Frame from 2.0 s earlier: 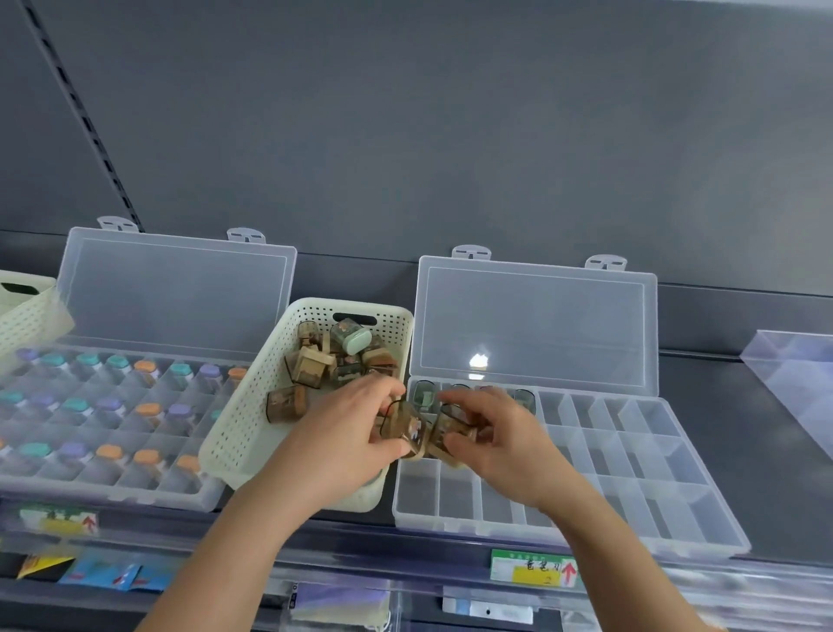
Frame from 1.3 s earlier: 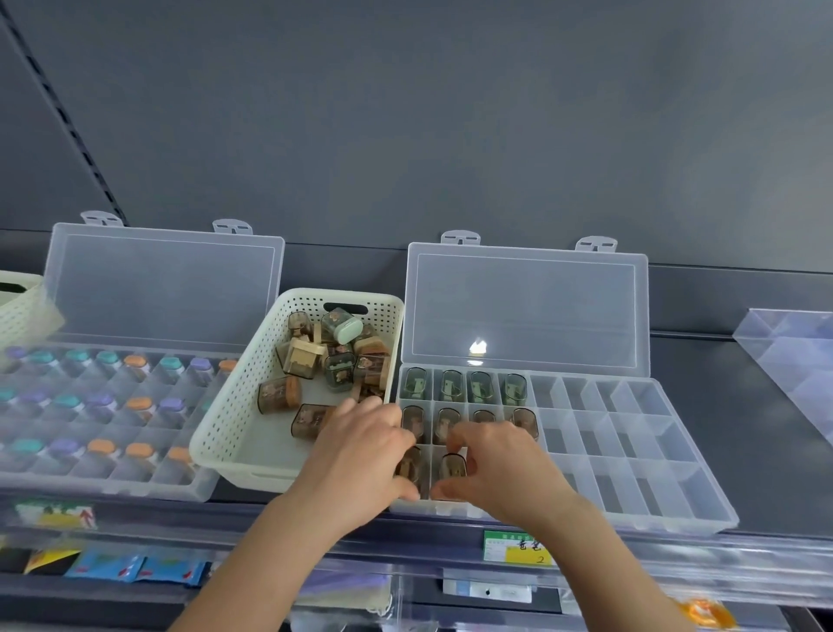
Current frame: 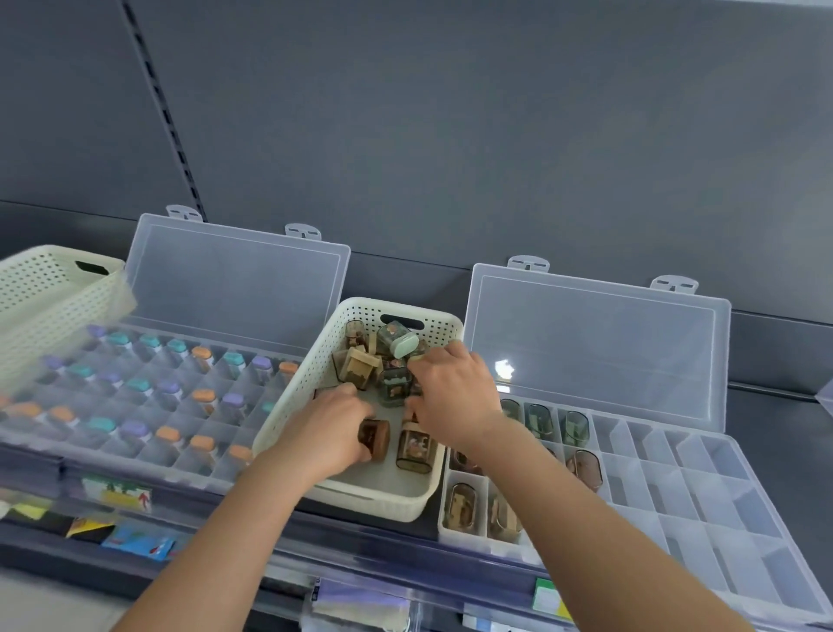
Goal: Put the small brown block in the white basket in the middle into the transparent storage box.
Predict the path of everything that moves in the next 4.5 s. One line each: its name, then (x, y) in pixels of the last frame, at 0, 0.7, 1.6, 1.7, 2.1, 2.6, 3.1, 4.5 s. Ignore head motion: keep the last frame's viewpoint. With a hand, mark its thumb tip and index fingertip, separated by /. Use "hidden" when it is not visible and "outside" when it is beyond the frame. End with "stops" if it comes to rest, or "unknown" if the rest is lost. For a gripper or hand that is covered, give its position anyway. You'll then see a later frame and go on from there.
small reddish-brown block: (372, 439) (414, 411) (551, 515) stops
small brown block: (416, 407) (462, 387) (594, 517) (589, 520) (587, 523) (589, 537) stops
small brown block with orange end: (328, 401) (328, 401) (328, 401) (328, 401) (328, 401) (336, 402) (344, 403) (619, 420)
small yellowish-brown block: (415, 448) (415, 448) (415, 448) (415, 448) (415, 448) (415, 448) (404, 456) (656, 426)
left hand: (374, 454)/(373, 424) (428, 431)/(429, 373) (567, 524)/(568, 464) (569, 530)/(569, 470) (564, 527)/(569, 477) (406, 420)/(405, 403) (326, 401)/(337, 394) (635, 433)/(629, 391)
right hand: (407, 388)/(411, 366) (449, 403)/(461, 365) (589, 535)/(588, 487) (586, 533)/(585, 487) (580, 526)/(574, 490) (474, 459)/(468, 423) (405, 450)/(410, 432) (639, 434)/(646, 410)

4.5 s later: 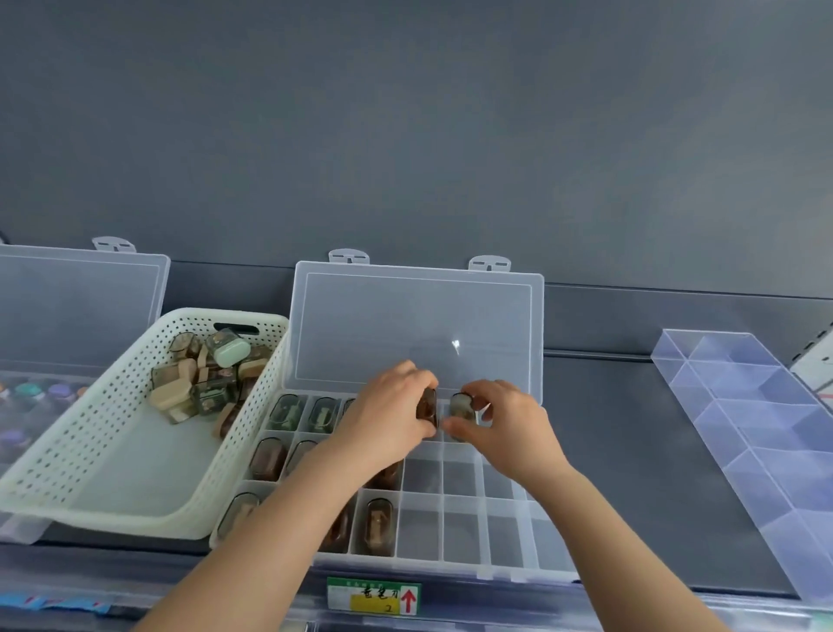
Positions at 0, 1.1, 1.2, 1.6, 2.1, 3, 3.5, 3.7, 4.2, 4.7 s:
small brown block with cream end: (171, 395) hidden hidden (186, 394) (190, 347) (484, 403) (496, 421) stops
small smoky green block: (213, 395) hidden hidden (212, 396) (232, 361) (528, 409) (531, 424) (527, 425) (526, 423) hidden
left hand: (441, 418)/(440, 376) (266, 366)/(272, 343) (205, 376)/(218, 356) (168, 408)/(186, 377) (198, 356)/(187, 327) (489, 410)/(490, 360) (509, 434)/(496, 403) (510, 429)/(498, 402) (513, 423)/(505, 398) (439, 387)/(431, 366)
right hand: (442, 418)/(459, 393) (323, 392)/(329, 363) (277, 391)/(283, 361) (198, 396)/(204, 378) (221, 352)/(220, 320) (519, 405)/(528, 376) (514, 427)/(531, 411) (515, 426)/(522, 396) (512, 424)/(538, 407) (469, 390)/(471, 363)

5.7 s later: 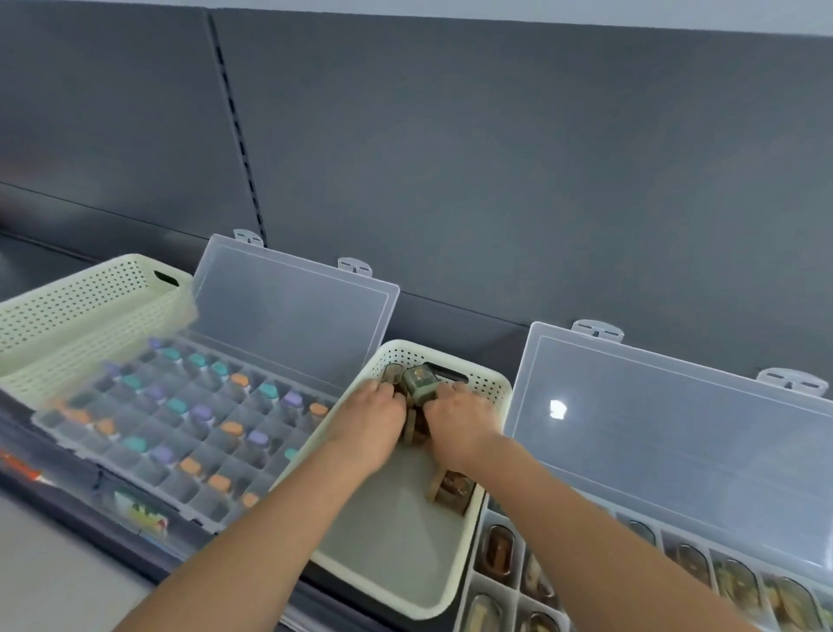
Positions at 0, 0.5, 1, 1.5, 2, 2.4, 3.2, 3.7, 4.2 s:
small brown block with beige end: (401, 420) (419, 413) (626, 539) (694, 621) (674, 621) (672, 610) stops
small brown block with beige end: (420, 425) (463, 414) (705, 555) outside outside stops
small brown block: (393, 378) (393, 378) (393, 378) (393, 378) (393, 378) (393, 378) (402, 393) (405, 386) (471, 442)
small brown block: (452, 489) (452, 489) (452, 489) (452, 489) (452, 489) (452, 489) (447, 487) (430, 475) (530, 506)
left hand: (380, 412)/(393, 402) (428, 436)/(430, 400) (673, 580)/(658, 523) outside/(734, 559) outside/(716, 584) (702, 631)/(708, 574) (379, 402)/(398, 385) (383, 389)/(395, 386) (481, 456)/(489, 393)
right hand: (440, 428)/(436, 411) (460, 427)/(462, 393) (688, 578)/(711, 526) outside/(770, 605) outside/(738, 614) outside/(731, 601) (444, 466)/(463, 440) (429, 481)/(444, 457) (509, 531)/(534, 467)

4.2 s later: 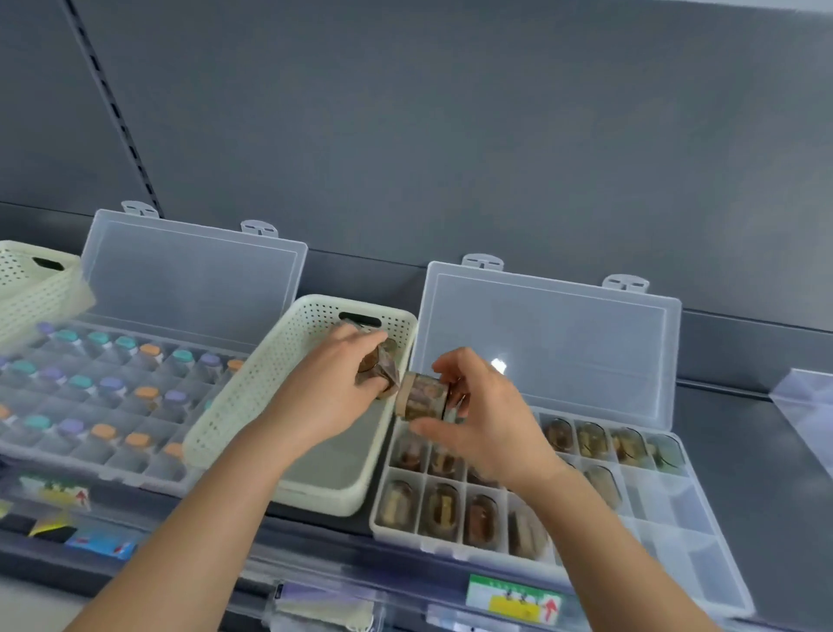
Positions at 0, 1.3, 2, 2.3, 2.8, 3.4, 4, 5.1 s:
small brown block: (380, 366) (567, 532) (569, 545) stops
small brown block: (423, 397) (618, 542) (614, 554) stops
small block with mint green end: (352, 336) (352, 336) (352, 336) (352, 336) (359, 338) (341, 325) (557, 395) (656, 498)
small brown block: hidden (380, 385) (380, 385) (380, 385) (371, 371) (371, 350) (605, 417) (691, 505)
left hand: (386, 373)/(390, 320) (591, 541)/(599, 495) (517, 463)/(511, 425) (373, 389)/(367, 369) (335, 350)/(354, 325) (349, 341)/(345, 308) (559, 395)/(544, 339) (650, 494)/(653, 455)
right hand: (410, 422)/(427, 370) (604, 553)/(602, 509) (541, 489)/(541, 460) (413, 413)/(417, 388) (366, 372)/(376, 360) (381, 338)/(376, 334) (593, 426)/(615, 387) (672, 502)/(675, 473)

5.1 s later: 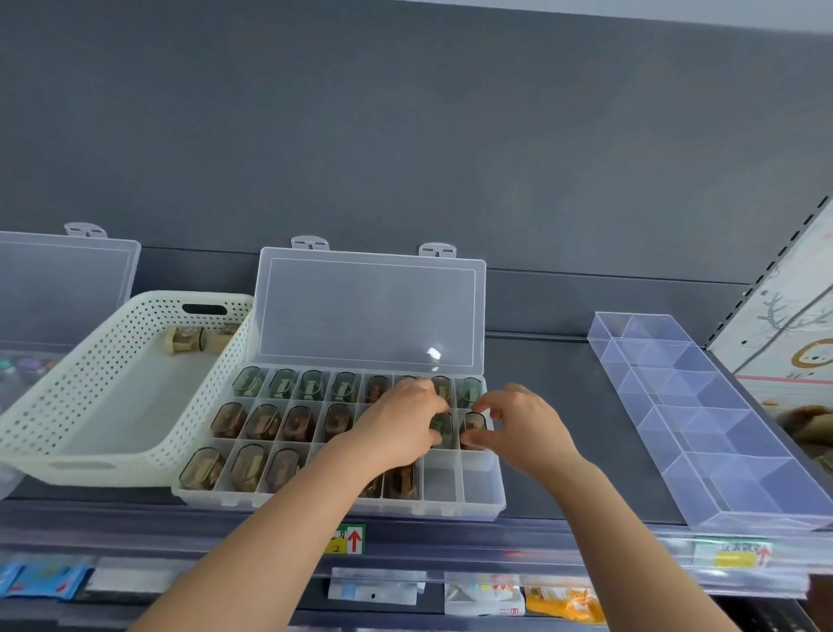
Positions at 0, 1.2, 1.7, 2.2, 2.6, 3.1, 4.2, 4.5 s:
small brown block with cream end: (184, 339) (171, 334) (167, 345) (173, 328) (207, 316) (377, 426) (449, 485) (447, 487)
small brown block with cream end: (224, 339) (194, 334) (188, 343) (183, 310) (251, 314) (418, 409) (489, 486) (486, 487)
left hand: (444, 427)/(453, 395) (143, 351)/(167, 336) (168, 355)/(182, 345) (197, 336)/(197, 318) (256, 329)/(254, 299) (387, 430)/(399, 380) (459, 480)/(465, 436) (464, 482)/(464, 436)
right hand: (460, 430)/(470, 407) (206, 341)/(211, 332) (233, 342)/(231, 334) (200, 330)/(208, 305) (271, 332)/(287, 302) (423, 419)/(431, 373) (477, 473)/(463, 441) (473, 477)/(459, 442)

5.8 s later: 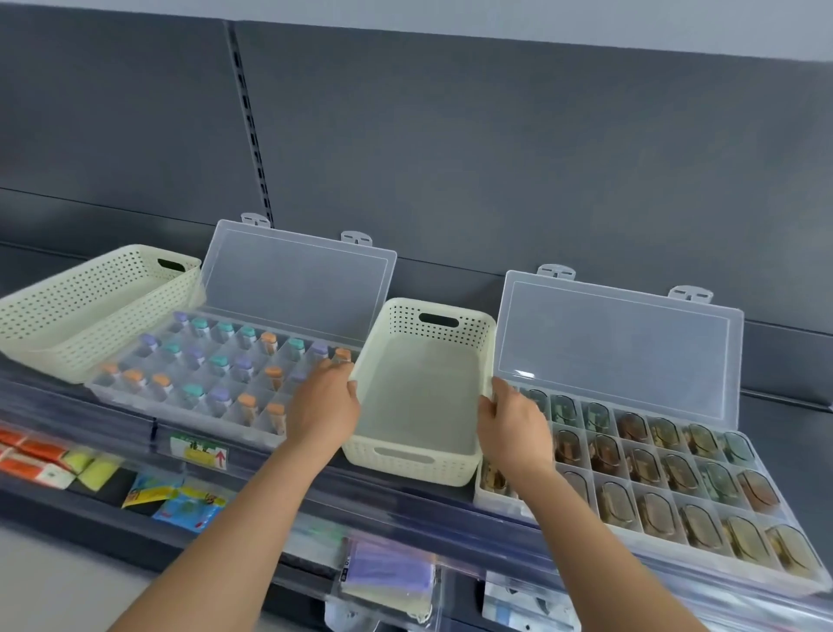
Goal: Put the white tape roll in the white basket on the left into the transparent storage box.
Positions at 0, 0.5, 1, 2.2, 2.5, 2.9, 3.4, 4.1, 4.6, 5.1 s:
white perforated basket: (419, 388) (388, 349) (192, 358) (131, 292) (155, 299) (178, 311) (192, 317) stops
left hand: (348, 373)/(351, 367) (287, 354)/(302, 336) (7, 385)/(43, 381) outside outside (7, 269)/outside outside outside outside outside
right hand: (488, 396)/(485, 400) (465, 360)/(458, 338) (250, 355)/(244, 341) (100, 266)/(67, 258) (92, 283)/(111, 286) (99, 297)/(111, 297) (38, 270)/(66, 246) outside outside outside

